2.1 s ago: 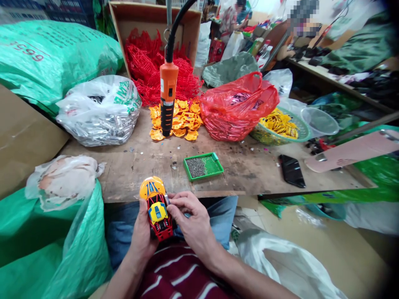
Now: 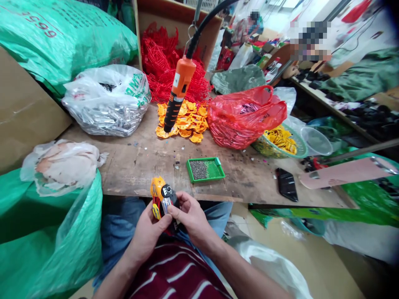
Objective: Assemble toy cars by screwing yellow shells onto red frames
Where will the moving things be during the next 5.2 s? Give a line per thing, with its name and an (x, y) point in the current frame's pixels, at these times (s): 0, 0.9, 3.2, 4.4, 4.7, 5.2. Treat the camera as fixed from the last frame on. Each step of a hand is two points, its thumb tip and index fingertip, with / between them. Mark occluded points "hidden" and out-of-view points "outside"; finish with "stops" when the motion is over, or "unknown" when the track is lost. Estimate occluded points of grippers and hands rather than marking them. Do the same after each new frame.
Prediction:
yellow, red and black toy car: (163, 203) (165, 206) (167, 214) (187, 210) stops
orange electric screwdriver: (179, 93) (179, 93) (176, 94) (262, 143) (260, 143) (259, 144)
small chrome trim piece: (166, 206) (167, 209) (170, 215) (188, 210) stops
left hand: (172, 212)/(170, 200) (176, 214)/(174, 203) (172, 222)/(174, 213) (198, 212)/(190, 207) (197, 211)/(192, 208) (198, 210)/(193, 208)
right hand: (167, 207)/(170, 202) (165, 206)/(169, 203) (163, 102)/(168, 98) (241, 137)/(241, 140) stops

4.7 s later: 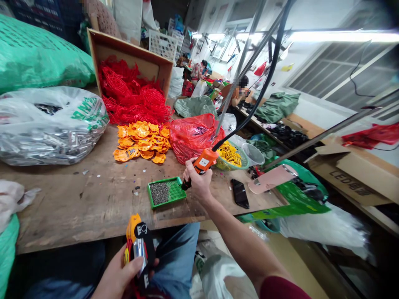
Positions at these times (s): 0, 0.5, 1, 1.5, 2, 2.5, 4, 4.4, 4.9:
orange electric screwdriver: (200, 167) (200, 168) (200, 168) (202, 169) (214, 182) (196, 220) (183, 214) (178, 213) (211, 179)
right hand: (187, 162)/(190, 164) (188, 163)/(190, 165) (188, 164)/(189, 166) (188, 164)/(191, 165) (189, 178)/(193, 180) (161, 218)/(163, 223) (151, 213)/(156, 220) (147, 212)/(151, 217) (187, 173)/(191, 176)

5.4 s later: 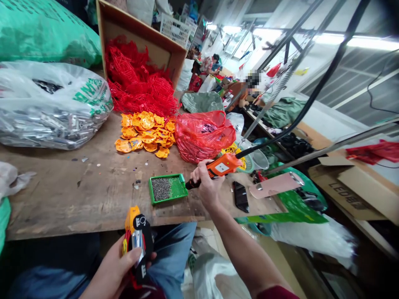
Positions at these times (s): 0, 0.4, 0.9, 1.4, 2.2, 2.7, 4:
orange electric screwdriver: (214, 170) (211, 169) (209, 169) (210, 169) (214, 169) (234, 206) (207, 249)
right hand: (202, 163)/(203, 167) (198, 162)/(202, 164) (197, 163)/(199, 165) (197, 163)/(199, 165) (201, 163)/(203, 166) (205, 198)/(205, 202) (174, 248)/(173, 253)

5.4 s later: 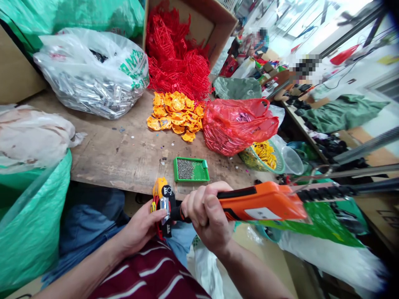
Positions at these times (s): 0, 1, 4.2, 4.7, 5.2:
yellow, red and black toy car: (162, 207) (163, 208) hidden hidden (90, 191)
orange electric screwdriver: (243, 204) (232, 190) (159, 97) stops
small chrome trim piece: (162, 163) (162, 163) hidden hidden (138, 153)
right hand: (208, 195)/(210, 205) (206, 185)/(206, 191) (106, 138)/(110, 137) (133, 165)/(123, 152) (122, 161)/(130, 146)

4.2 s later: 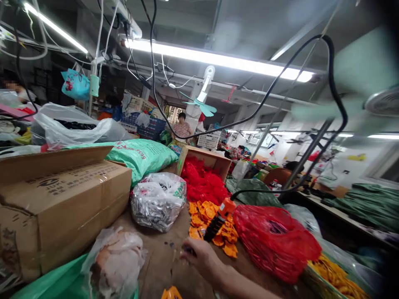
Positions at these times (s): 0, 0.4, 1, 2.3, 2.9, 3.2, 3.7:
small chrome trim piece: hidden hidden (205, 275) outside outside outside outside
right hand: (182, 256)/(184, 255) (201, 295)/(189, 273) (206, 288)/(202, 267) outside outside outside outside

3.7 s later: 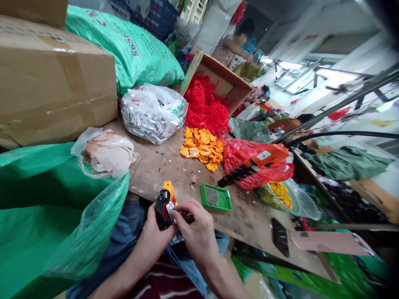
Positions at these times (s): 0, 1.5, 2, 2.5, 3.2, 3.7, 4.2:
right hand: (177, 212)/(175, 215) (177, 206)/(178, 211) (175, 205)/(177, 211) (171, 219)/(174, 215) (174, 218)/(177, 215) (174, 215)/(177, 211) (176, 208)/(178, 203)

